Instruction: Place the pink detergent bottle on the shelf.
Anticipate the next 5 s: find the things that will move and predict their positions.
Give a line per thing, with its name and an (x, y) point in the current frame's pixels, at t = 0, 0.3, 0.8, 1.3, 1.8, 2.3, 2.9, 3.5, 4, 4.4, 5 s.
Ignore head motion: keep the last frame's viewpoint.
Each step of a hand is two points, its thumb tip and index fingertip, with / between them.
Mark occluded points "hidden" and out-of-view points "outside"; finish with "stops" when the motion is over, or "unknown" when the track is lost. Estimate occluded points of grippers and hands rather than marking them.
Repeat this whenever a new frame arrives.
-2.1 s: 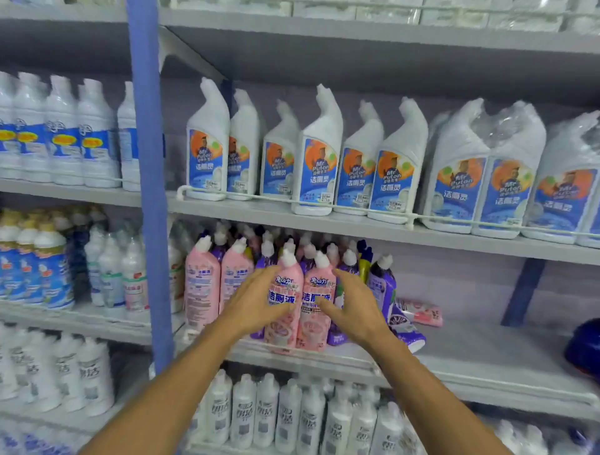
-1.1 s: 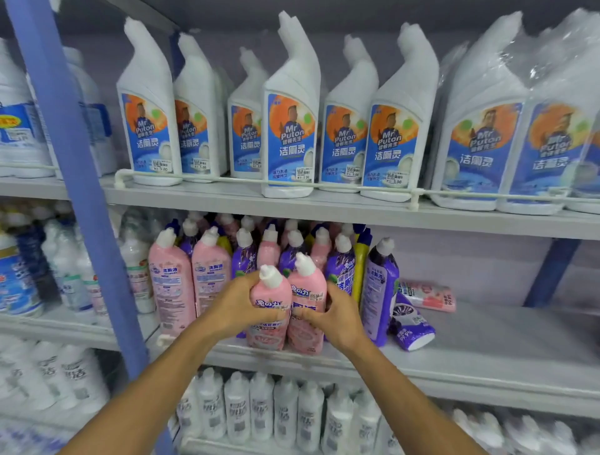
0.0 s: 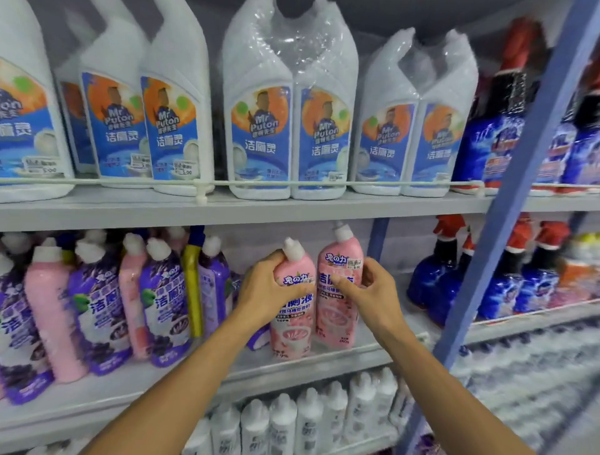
pink detergent bottle: (293, 302) (321, 289) (324, 286) (345, 266) (342, 253) (340, 256) (346, 232) stops
pink detergent bottle: (338, 289) (371, 279) (379, 275) (391, 256) (380, 247) (378, 247) (387, 238) stops
left hand: (318, 287)/(302, 251) (329, 290)/(315, 258) (319, 326)/(309, 300) (340, 301)/(328, 286) (340, 277)/(325, 267) (337, 279)/(324, 266) (339, 277)/(323, 260) (227, 312)/(180, 286) outside outside outside
right hand: (336, 278)/(346, 266) (355, 285)/(360, 271) (354, 313)/(355, 290) (367, 285)/(376, 271) (364, 271)/(369, 259) (361, 270)/(366, 259) (368, 269)/(378, 254) (237, 300)/(243, 261) outside/(20, 270) outside outside

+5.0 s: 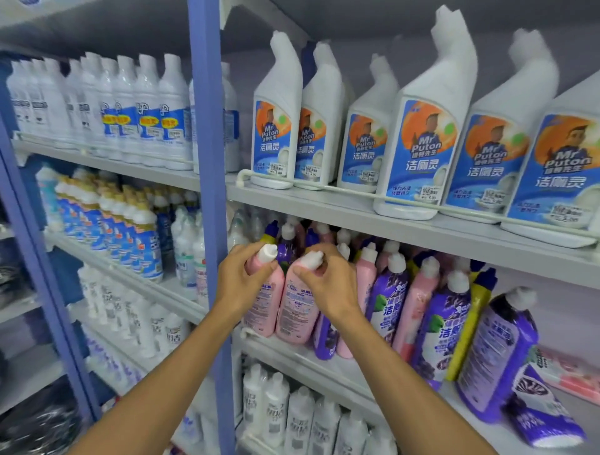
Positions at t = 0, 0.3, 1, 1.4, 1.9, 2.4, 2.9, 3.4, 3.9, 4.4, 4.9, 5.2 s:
pink detergent bottle: (263, 293) (293, 300) outside outside outside outside outside outside outside outside outside outside
pink detergent bottle: (300, 300) (344, 313) outside outside outside outside outside outside outside outside outside outside
left hand: (275, 262)/(270, 245) (314, 260)/(311, 235) outside outside outside outside outside outside outside outside outside outside
right hand: (298, 266)/(309, 255) (363, 257)/(372, 253) outside outside outside outside outside outside outside outside outside outside

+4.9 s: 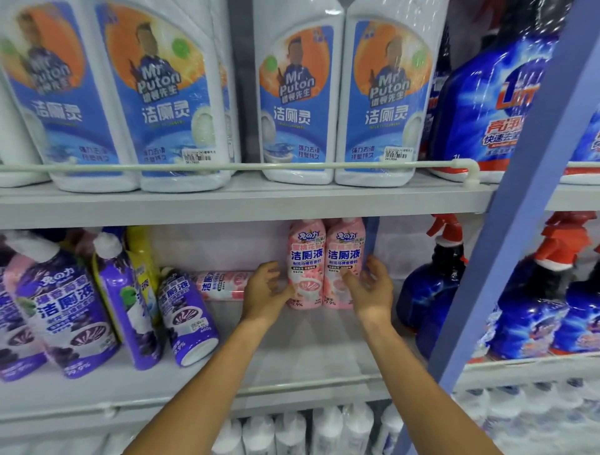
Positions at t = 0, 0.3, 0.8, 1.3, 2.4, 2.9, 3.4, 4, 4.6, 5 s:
pink detergent bottle: outside outside outside outside outside outside (95, 347) (245, 317) (256, 304) (265, 299)
pink detergent bottle: (22, 299) (22, 299) (22, 299) (22, 305) (19, 321) outside (180, 331) (292, 310) (296, 302) (322, 301)
left hand: (296, 288)/(282, 266) (227, 300)/(206, 267) outside outside outside outside (52, 292)/(44, 252) (255, 257)/(240, 240) (281, 291)/(247, 259) (283, 312)/(260, 262)
right hand: (346, 273)/(362, 258) (256, 285)/(277, 258) outside outside outside outside (158, 262)/(179, 250) (287, 258)/(293, 243) (288, 291)/(301, 262) (330, 292)/(331, 254)

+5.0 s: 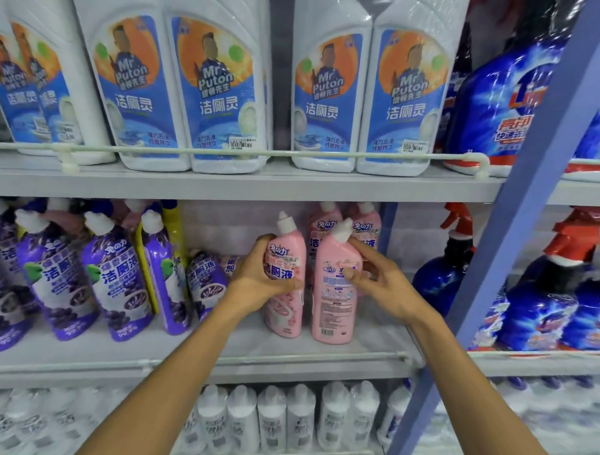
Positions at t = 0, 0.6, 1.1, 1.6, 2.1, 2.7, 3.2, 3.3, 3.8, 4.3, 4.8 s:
pink detergent bottle: (285, 279) (302, 277) (310, 277) (313, 275) (326, 265) (326, 256) stops
pink detergent bottle: (337, 284) (348, 283) (349, 283) (356, 282) (367, 269) (366, 256) stops
pink detergent bottle: (246, 269) (246, 269) (246, 269) (246, 269) (246, 269) (246, 269) (246, 269) (246, 269) (246, 269) (247, 267) (257, 286)
purple detergent bottle: (208, 284) (208, 284) (208, 284) (208, 284) (208, 284) (208, 284) (208, 284) (208, 284) (211, 286) (212, 282) (230, 299)
left hand: (302, 290)/(282, 245) (312, 290)/(293, 245) (319, 291)/(300, 266) (319, 295)/(302, 270) (332, 287)/(316, 262) (332, 282)/(315, 267) (313, 280)/(292, 260) (290, 277)/(269, 258) (236, 290)/(210, 288) (240, 293)/(212, 300) (256, 297)/(234, 303)
right hand: (345, 274)/(347, 241) (342, 286)/(359, 262) (354, 256)/(347, 248) (336, 291)/(361, 265) (348, 283)/(379, 261) (347, 272)/(377, 255) (344, 272)/(373, 253) (319, 273)/(343, 249) (250, 275)/(264, 247) (263, 280)/(263, 264) (247, 297)/(265, 292)

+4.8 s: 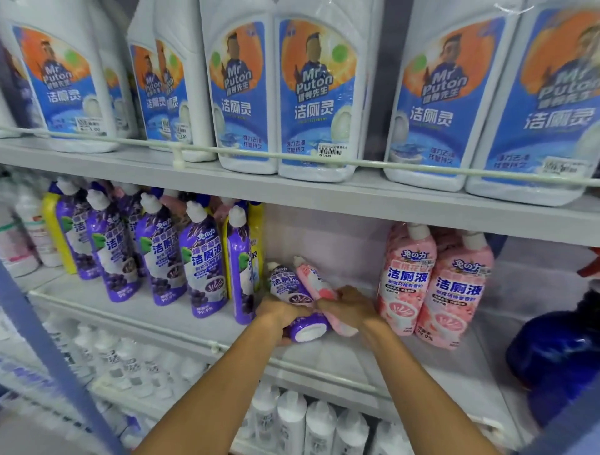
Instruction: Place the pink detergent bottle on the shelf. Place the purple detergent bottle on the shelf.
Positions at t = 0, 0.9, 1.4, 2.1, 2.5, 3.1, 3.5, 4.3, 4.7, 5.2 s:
pink detergent bottle: (323, 296) (348, 292) (338, 277) (413, 307) (453, 306) (459, 308) stops
purple detergent bottle: (295, 302) (313, 280) (279, 264) (284, 247) (281, 244) (280, 244) (281, 241) (273, 231) stops
left hand: (321, 307)/(299, 307) (317, 319)/(298, 294) (297, 297)/(275, 285) (292, 285)/(269, 276) (289, 278)/(265, 268) (283, 281)/(263, 269) (294, 281)/(264, 269) (170, 277)/(156, 255) (136, 240)/(120, 224) (154, 229)/(143, 210)
right hand: (312, 304)/(331, 302) (316, 322)/(354, 298) (313, 307)/(349, 295) (388, 337)/(427, 319) (424, 340)/(460, 328) (422, 322)/(476, 320) (423, 325)/(475, 319) (207, 268)/(234, 246) (155, 238)/(187, 215) (175, 229)/(203, 206)

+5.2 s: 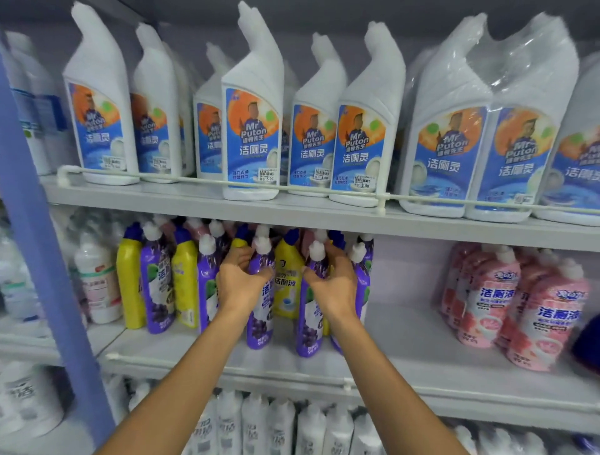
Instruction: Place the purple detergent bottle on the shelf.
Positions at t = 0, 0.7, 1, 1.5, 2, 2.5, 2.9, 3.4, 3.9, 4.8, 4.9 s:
purple detergent bottle: (366, 249) (366, 249) (366, 249) (366, 249) (366, 249) (366, 249) (366, 249) (366, 249) (374, 274) (368, 275) (366, 274)
purple detergent bottle: (261, 296) (268, 301) (274, 304) (380, 314) (392, 305) (367, 299) (349, 298) (372, 288) stops
purple detergent bottle: (312, 300) (314, 303) (318, 309) (430, 310) (421, 305) (386, 278) (381, 273) (381, 273) (381, 275) (390, 277) (389, 277)
purple detergent bottle: (357, 286) (357, 286) (357, 286) (357, 286) (357, 286) (336, 284) (320, 283) (332, 285) (344, 288) stops
left hand: (272, 270)/(254, 252) (273, 290)/(266, 270) (282, 297)/(273, 271) (391, 310)/(381, 273) (397, 295)/(377, 270) (370, 294)/(352, 270) (351, 290)/(335, 271) (369, 269)/(349, 249) (390, 264)/(371, 251) (366, 258)/(359, 238) (363, 259)/(357, 238)
right hand: (302, 268)/(323, 244) (291, 301)/(327, 260) (295, 312)/(337, 266) (414, 304)/(474, 268) (410, 296)/(450, 271) (378, 267)/(409, 254) (375, 265)/(404, 251) (376, 267)/(403, 252) (379, 269)/(403, 255) (394, 272)/(408, 262) (393, 275)/(407, 265)

